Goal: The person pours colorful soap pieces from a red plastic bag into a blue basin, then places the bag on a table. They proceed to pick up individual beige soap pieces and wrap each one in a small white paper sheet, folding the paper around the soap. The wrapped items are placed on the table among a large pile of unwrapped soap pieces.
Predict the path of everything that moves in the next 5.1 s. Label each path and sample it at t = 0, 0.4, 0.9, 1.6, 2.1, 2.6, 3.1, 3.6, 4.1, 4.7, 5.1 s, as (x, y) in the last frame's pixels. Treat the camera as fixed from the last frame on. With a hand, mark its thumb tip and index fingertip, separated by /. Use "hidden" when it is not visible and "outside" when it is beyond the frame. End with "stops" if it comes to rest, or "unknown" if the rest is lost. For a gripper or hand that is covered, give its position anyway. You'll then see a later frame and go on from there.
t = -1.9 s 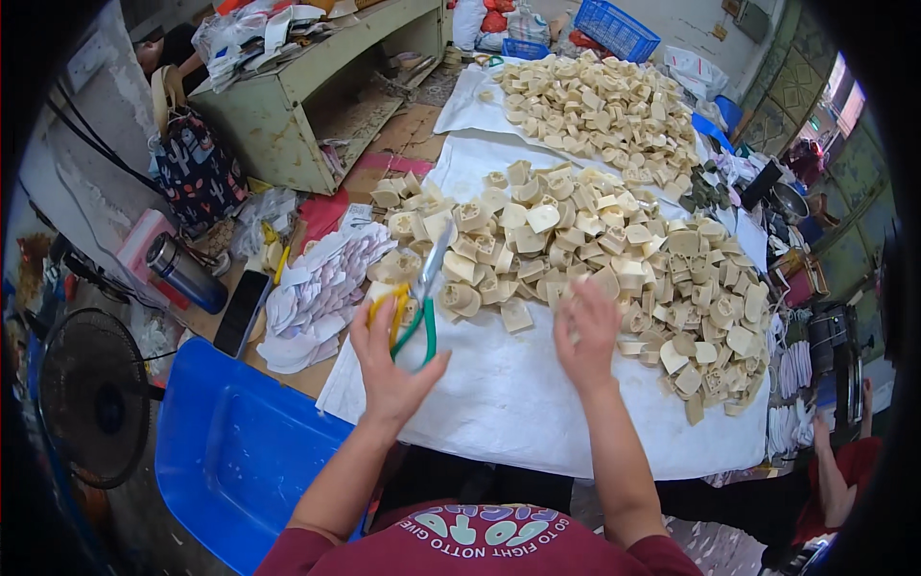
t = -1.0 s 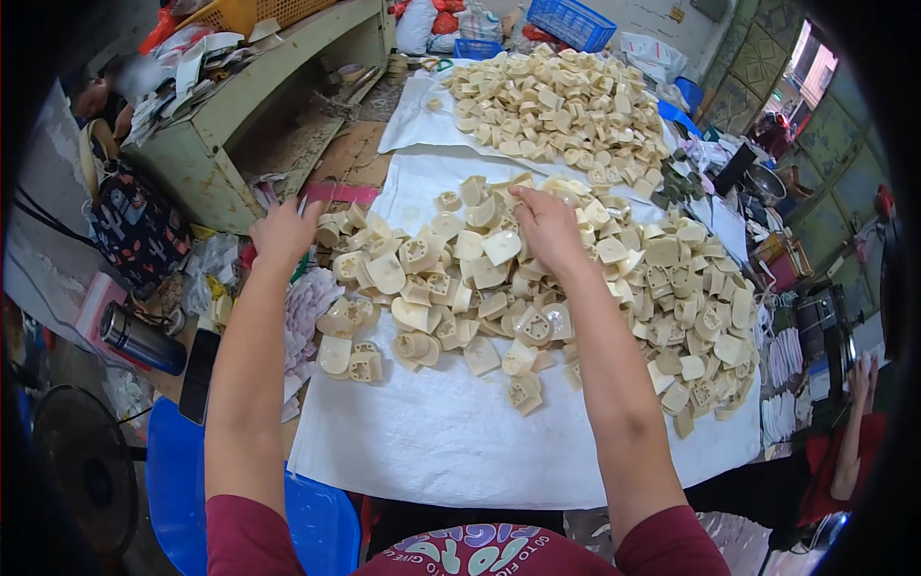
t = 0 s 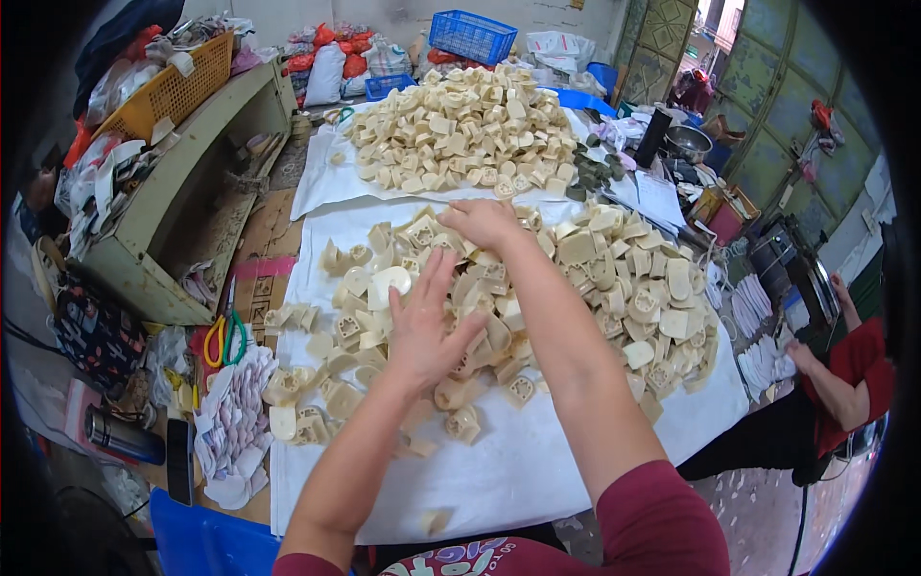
pile of beige pieces: (504, 302) (495, 303) (501, 303) (504, 307) (480, 322) (475, 314) (487, 295) stops
stack of curved wrapper sheets: (232, 403) (232, 403) (232, 403) (232, 403) (232, 403) (232, 403) (239, 395) (227, 383) (129, 422) (183, 482) (382, 458)
left hand: (477, 304)/(449, 251) (461, 226)/(440, 215) (446, 324)/(441, 300) (495, 324)/(476, 279) (489, 276)/(459, 247) (254, 446)/(194, 405) (244, 432)/(211, 397) (212, 401)/(203, 381) (112, 431)/(117, 410) (138, 472)/(153, 441) (399, 489)/(352, 455)
right hand: (451, 211)/(460, 194) (469, 255)/(475, 217) (518, 284)/(513, 267) (485, 308)/(484, 277) (497, 282)/(492, 261) (538, 278)/(533, 262) (397, 516)/(368, 502) (531, 347)/(533, 305) (397, 479)/(374, 461) (427, 472)/(406, 459) (485, 475)/(479, 451)

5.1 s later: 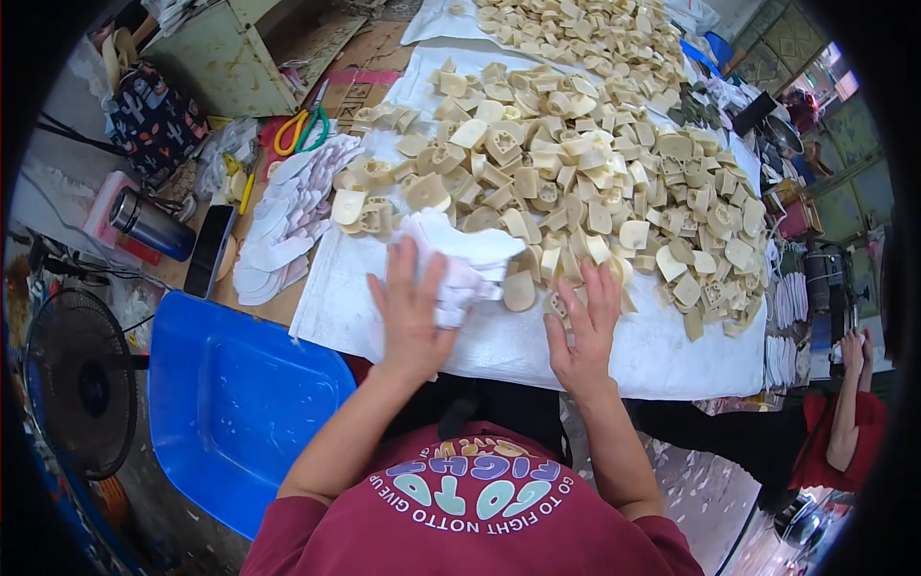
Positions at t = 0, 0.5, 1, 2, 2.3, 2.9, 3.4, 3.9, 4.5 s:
curved white and purple wrapper: hidden hidden (397, 349) (428, 271) (584, 274) (517, 230) (486, 277) (512, 298) (524, 292)
beige heel-shaped piece: hidden hidden hidden (620, 308) (613, 302) (536, 319) (570, 306) (536, 337) (533, 320)
left hand: (458, 306)/(429, 248) (337, 284)/(333, 240) (368, 354)/(374, 365) (391, 274)/(422, 255) (578, 268)/(598, 257) (525, 219)/(540, 205) (493, 277)/(515, 258) (499, 305)/(527, 270) (507, 298)/(517, 277)
right hand: (549, 318)/(557, 285) (450, 378)/(446, 354) (431, 373)/(423, 349) (612, 316)/(623, 301) (617, 309)/(616, 298) (549, 342)/(556, 290) (563, 317)/(576, 280) (546, 350)/(560, 322) (546, 337)/(558, 314)

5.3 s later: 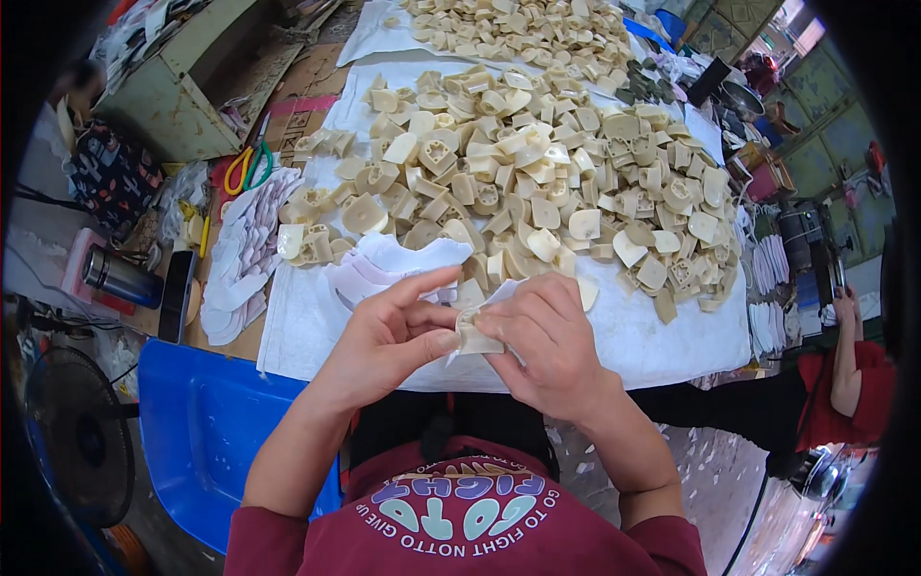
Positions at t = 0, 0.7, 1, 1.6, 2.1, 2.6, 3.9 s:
curved white and purple wrapper: (482, 302) (467, 319) (458, 327) (476, 324) (493, 322) (463, 306) (452, 314)
beige heel-shaped piece: (478, 333) (472, 341) (481, 329) (476, 329) (462, 361) (465, 317) (462, 312)
left hand: (452, 333)/(462, 285) (458, 342)/(469, 260) (450, 335)/(467, 280) (459, 331)/(455, 321) (445, 378)/(441, 368) (449, 346)/(455, 331) (461, 324)/(450, 306)
right hand: (496, 351)/(491, 324) (489, 353)/(481, 332) (482, 348)/(488, 320) (468, 348)/(477, 327) (512, 339)/(490, 293) (480, 333)/(471, 305) (481, 323)/(488, 313)

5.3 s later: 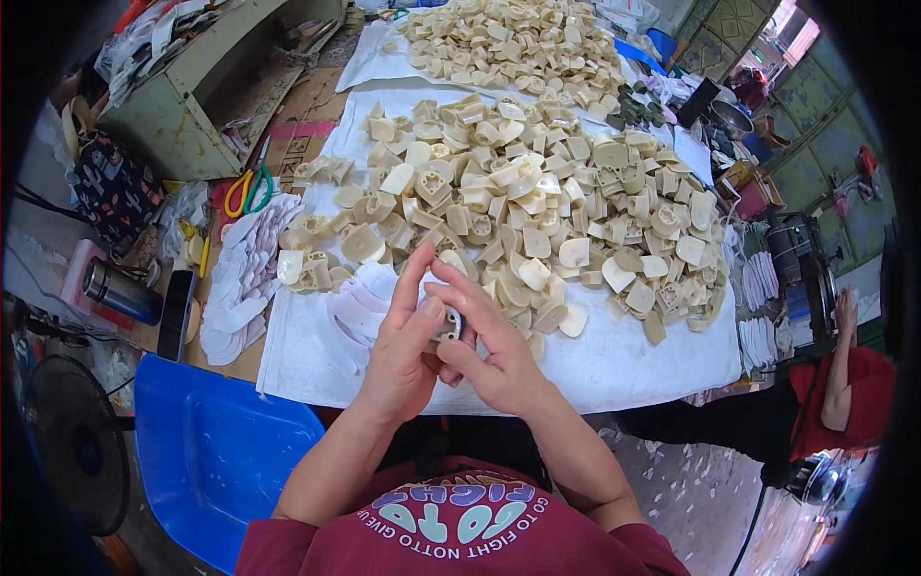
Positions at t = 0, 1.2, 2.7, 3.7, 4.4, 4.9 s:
curved white and purple wrapper: (455, 320) (446, 310) (467, 332) (467, 314) (362, 386) hidden
beige heel-shaped piece: (445, 328) (455, 331) (465, 331) (453, 315) (357, 390) hidden
left hand: (423, 298)/(433, 256) (433, 329)/(439, 269) (475, 341)/(461, 301) (462, 346)/(456, 292) (318, 352)/(365, 368) (244, 402)/(231, 393)
right hand: (447, 342)/(432, 303) (467, 349)/(448, 296) (488, 304)/(468, 294) (467, 338)/(461, 284) (384, 399)/(382, 352) (398, 334)/(393, 316)

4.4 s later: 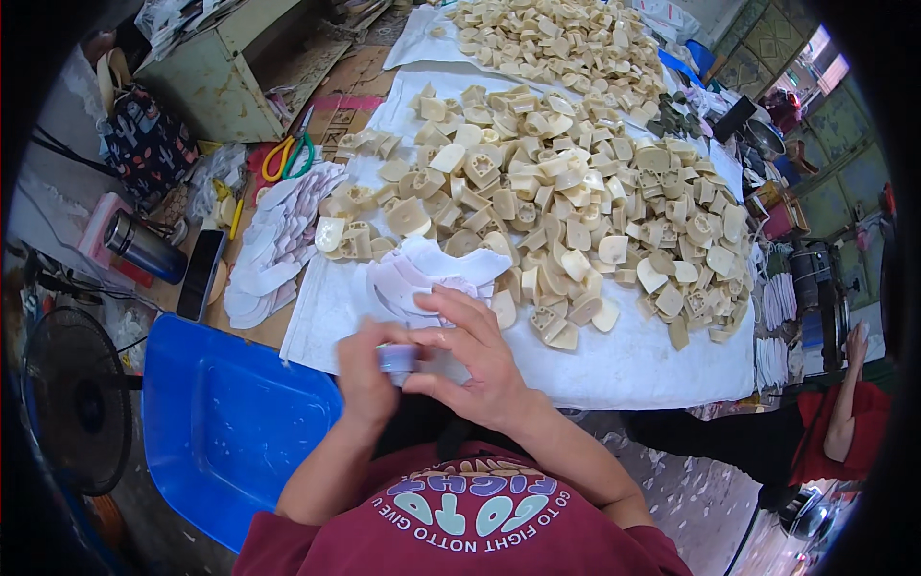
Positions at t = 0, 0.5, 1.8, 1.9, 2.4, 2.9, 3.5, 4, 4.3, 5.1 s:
beige heel-shaped piece: (397, 360) hidden hidden (280, 476) stops
curved white and pink wrapper: (458, 265) (457, 258) (511, 286) (500, 286) (488, 289) (494, 290) (517, 299) (527, 294) (512, 309) (549, 304)
beige heel-shaped piece: hidden hidden (560, 330) (540, 321) (516, 330) (522, 330) (524, 315) (516, 322) (532, 317) (512, 311)
left hand: (356, 319)/(401, 340) (262, 368)/(249, 357) (493, 276)/(516, 263) (483, 283)/(512, 260) (474, 297)/(510, 268) (478, 292)/(516, 266) (498, 315)/(509, 296) (507, 322)/(522, 267) (499, 305)/(520, 283) (492, 323)/(494, 303)
right hand: (421, 373)/(427, 323) (436, 310)/(433, 290) (567, 336)/(585, 307) (539, 339)/(556, 311) (528, 340)/(536, 315) (528, 339)/(541, 313) (535, 335)/(536, 308) (526, 336)/(527, 313) (520, 326)/(530, 303) (530, 337)/(570, 266)

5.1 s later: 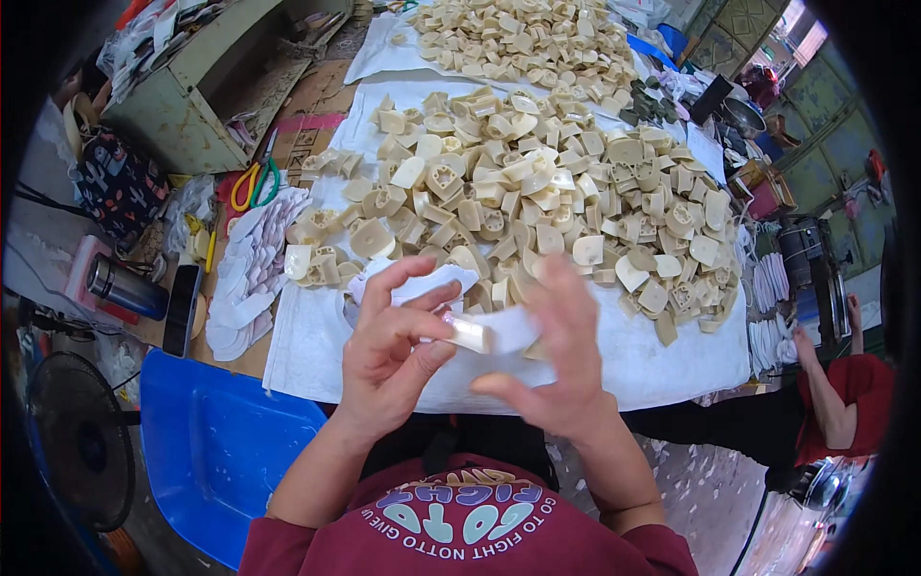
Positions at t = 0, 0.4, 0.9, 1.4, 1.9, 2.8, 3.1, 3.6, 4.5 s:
curved white and pink wrapper: (504, 328) (505, 339) (495, 327) (477, 322) (463, 317) (463, 323) (461, 339) (469, 329) (480, 322)
beige heel-shaped piece: (469, 336) (476, 361) (478, 337) (469, 324) (468, 327) (458, 340) (461, 330) (481, 329) (479, 338)
left hand: (451, 349)/(448, 330) (463, 381)/(464, 371) (469, 355)/(469, 346) (468, 335)/(465, 322) (464, 328)/(458, 316) (429, 310)/(446, 259) (445, 291)/(451, 253) (451, 330)/(443, 252) (464, 355)/(496, 290)
right hand: (493, 359)/(527, 284) (531, 342)/(500, 323) (502, 350)/(490, 318) (475, 338)/(477, 317) (483, 326)/(483, 318) (474, 333)/(456, 298) (467, 320)/(454, 288) (476, 351)/(468, 293) (499, 324)/(477, 306)

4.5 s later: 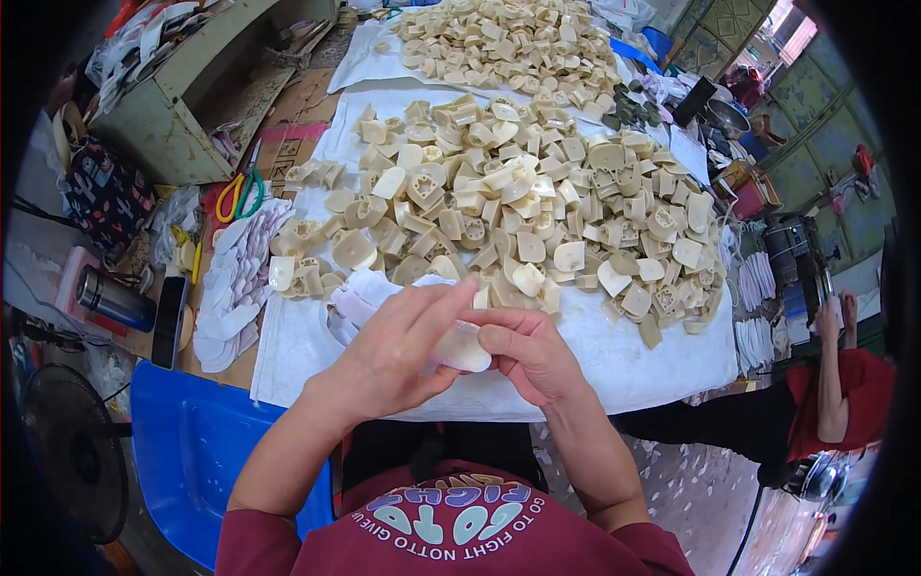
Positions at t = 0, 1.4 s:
curved white and pink wrapper: (463, 331) (441, 307)
beige heel-shaped piece: (462, 347) (439, 316)
left hand: (448, 364)/(477, 299) (450, 334)/(431, 291)
right hand: (481, 332)/(460, 315) (440, 329)/(431, 293)

